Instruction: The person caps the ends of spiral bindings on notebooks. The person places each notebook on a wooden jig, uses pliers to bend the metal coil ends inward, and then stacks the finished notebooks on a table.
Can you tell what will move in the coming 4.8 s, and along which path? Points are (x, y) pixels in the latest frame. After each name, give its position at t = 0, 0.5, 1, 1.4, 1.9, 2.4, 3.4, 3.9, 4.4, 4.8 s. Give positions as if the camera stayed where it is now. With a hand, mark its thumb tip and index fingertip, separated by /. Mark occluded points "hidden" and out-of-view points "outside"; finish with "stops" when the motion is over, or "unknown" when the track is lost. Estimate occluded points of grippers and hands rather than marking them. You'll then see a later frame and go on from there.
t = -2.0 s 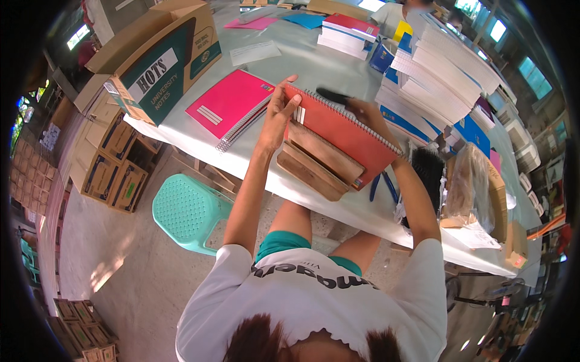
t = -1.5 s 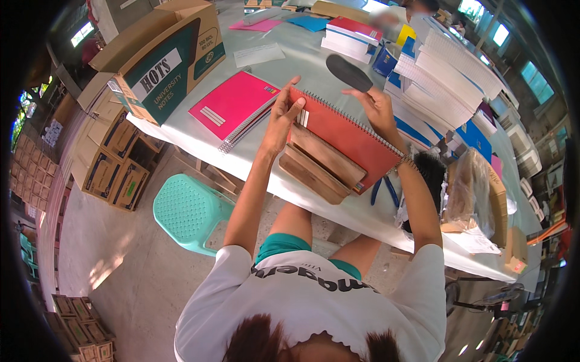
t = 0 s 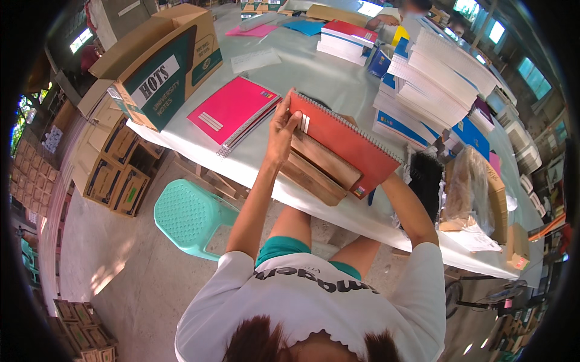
wooden jig: (317, 169) (329, 177) stops
blue-handled pliers: (372, 195) (372, 195) (381, 181) (414, 180) (363, 141) (358, 142) (298, 139) (293, 139) (298, 150) (382, 186)
black oval rubber pad: (317, 100) hidden hidden hidden (398, 143) stops
left hand: (302, 112)/(294, 90) (300, 130)/(288, 112) (305, 121)/(303, 117) (308, 121)/(307, 115) (309, 115)/(302, 120) (309, 116)/(305, 121) (303, 127)/(310, 120) (302, 129)/(311, 119) (298, 130)/(308, 119) (305, 135)/(307, 125)
right hand: (333, 138)/(323, 121) (395, 176)/(399, 164) (378, 196)/(395, 181) (434, 190)/(427, 181) (379, 178)/(392, 154) (357, 172)/(383, 145) (299, 179)/(319, 140) (297, 176)/(312, 136) (303, 171)/(310, 142) (370, 195)/(392, 181)

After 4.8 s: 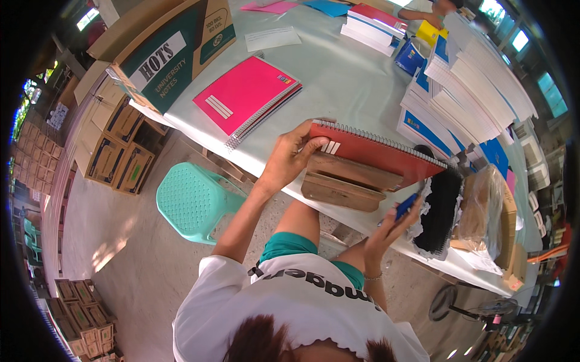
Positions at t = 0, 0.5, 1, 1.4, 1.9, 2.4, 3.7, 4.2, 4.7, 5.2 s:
red spiral notebook: (373, 156) (263, 52) (246, 100) (244, 91) (248, 94) stops
purple notebook: hidden hidden hidden hidden (491, 54) (498, 132) (419, 151) (412, 157) (353, 141) (361, 148)
wooden jig: (349, 183) (349, 183) (349, 183) (349, 183) (350, 179) (384, 196) stops
left hand: (326, 137)/(329, 124) (170, 25)/(175, 14) (283, 73)/(283, 60) (283, 93)/(270, 75) (325, 172)/(335, 148) (388, 142)/(420, 226) (388, 134)/(391, 117) (387, 143)/(390, 126) (318, 147)/(311, 122) (310, 78)/(316, 75)
right hand: (389, 208)/(412, 194) (395, 202)/(407, 188) (421, 195)/(433, 179) (518, 126)/(522, 112) (519, 82)/(520, 75) unknown

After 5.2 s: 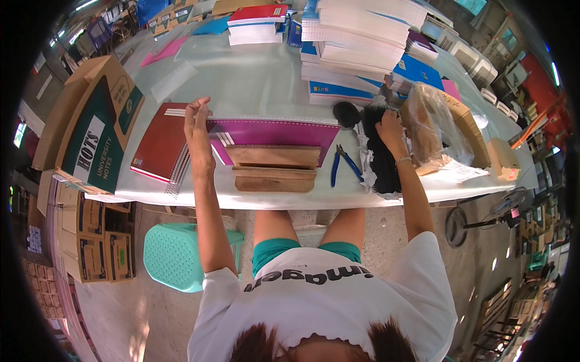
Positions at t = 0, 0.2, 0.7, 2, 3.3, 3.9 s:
purple notebook: (274, 136) (276, 133) (262, 131) (264, 134) (263, 134) (260, 146)
black spiral coil: hidden hidden hidden hidden (350, 120) (351, 139)
left hand: (202, 102)/(209, 96) (201, 101)/(201, 95) (342, 126)/(320, 102) (338, 124)/(323, 117) (335, 129)/(323, 119) (331, 151)/(325, 141)
right hand: (377, 122)/(385, 115) (378, 117)/(386, 113) (389, 107)/(391, 106) (397, 110)/(394, 106) (353, 120)/(345, 113) (348, 144)/(348, 134)

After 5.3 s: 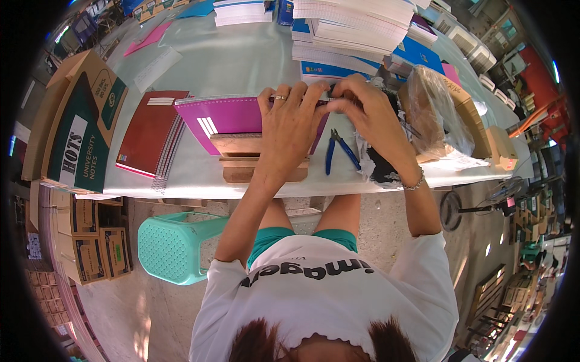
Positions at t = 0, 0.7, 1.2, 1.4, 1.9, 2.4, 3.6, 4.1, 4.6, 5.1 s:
purple notebook: (249, 121) (248, 122) (252, 123) (252, 123) (248, 125) (233, 130) (245, 130) (243, 127) (240, 127) (250, 119)
black oval rubber pad: hidden (339, 92) (338, 72) (346, 101) (340, 98) (332, 102) (313, 107) (297, 110) (280, 110) (253, 107)
black spiral coil: (337, 99) (343, 120) (349, 118) (350, 118) (344, 114) (338, 116) (309, 120) (290, 121) (276, 119) (269, 117)
left hand: (327, 104)/(322, 90) (327, 125)/(326, 113) (332, 119)/(323, 111) (326, 117)/(320, 107) (325, 118)/(316, 103) (310, 123)/(290, 113) (298, 125)/(274, 115) (302, 129)/(268, 99) (293, 126)/(256, 89) (287, 117)/(247, 81)
right hand: (335, 102)/(342, 97) (340, 112)/(331, 89) (347, 69)/(328, 53) (338, 87)/(315, 78) (327, 82)/(312, 90) (312, 87)/(315, 93) (304, 94)/(310, 94) (299, 110)/(294, 89) (280, 99)/(285, 91) (244, 94)/(272, 100)

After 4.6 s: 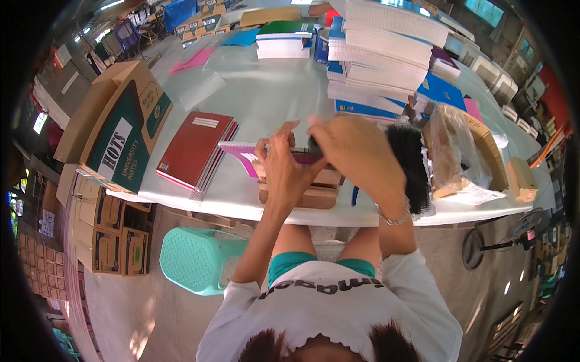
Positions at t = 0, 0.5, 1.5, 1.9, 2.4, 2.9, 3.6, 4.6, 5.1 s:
purple notebook: (281, 155) (290, 149) (291, 155) (288, 156) (290, 154) (294, 154) (289, 153) (299, 149) (303, 156)
black oval rubber pad: (316, 143) (293, 135) (277, 134) (260, 139) (255, 138) (248, 139) (235, 140) (307, 101) (395, 143)
black spiral coil: (313, 151) (307, 148) (295, 143) (308, 145) (305, 143) (303, 144) (300, 143) (302, 134) (300, 143)
left hand: (326, 158)/(297, 124) (322, 150)/(290, 117) (283, 152)/(254, 139) (284, 150)/(258, 139) (283, 152)/(257, 143) (277, 148)/(246, 129) (246, 143)/(238, 127) (245, 145)/(243, 138) (253, 167)/(247, 159)
right hand: (317, 134)/(321, 127) (287, 127)/(309, 134) (273, 117)/(288, 118) (263, 114)/(286, 127) (260, 115)/(280, 123) (243, 123)/(278, 138) (236, 118)/(258, 127) (307, 82)/(317, 86) (357, 173)/(375, 156)

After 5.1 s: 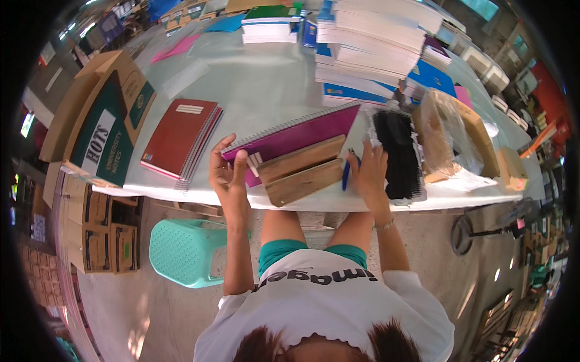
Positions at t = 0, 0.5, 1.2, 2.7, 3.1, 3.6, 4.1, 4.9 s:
wooden jig: (302, 170) (293, 174) (280, 176) stops
blue-handled pliers: (350, 168) (356, 166) (285, 167) (303, 235) (299, 185) (277, 178) (260, 179) (271, 199)
left hand: (241, 149)/(236, 141) (249, 142)/(245, 134) (249, 149)/(249, 139) (253, 149)/(250, 138) (253, 152)/(252, 142) (255, 155)/(251, 143) (252, 158)/(249, 143) (250, 161)/(251, 145)
right hand: (349, 157)/(367, 141) (352, 180)/(364, 156) (283, 175)/(286, 144) (301, 219)/(290, 218) (305, 183)/(295, 185) (272, 186)/(279, 180) (258, 189)/(268, 186) (260, 181)/(264, 201)

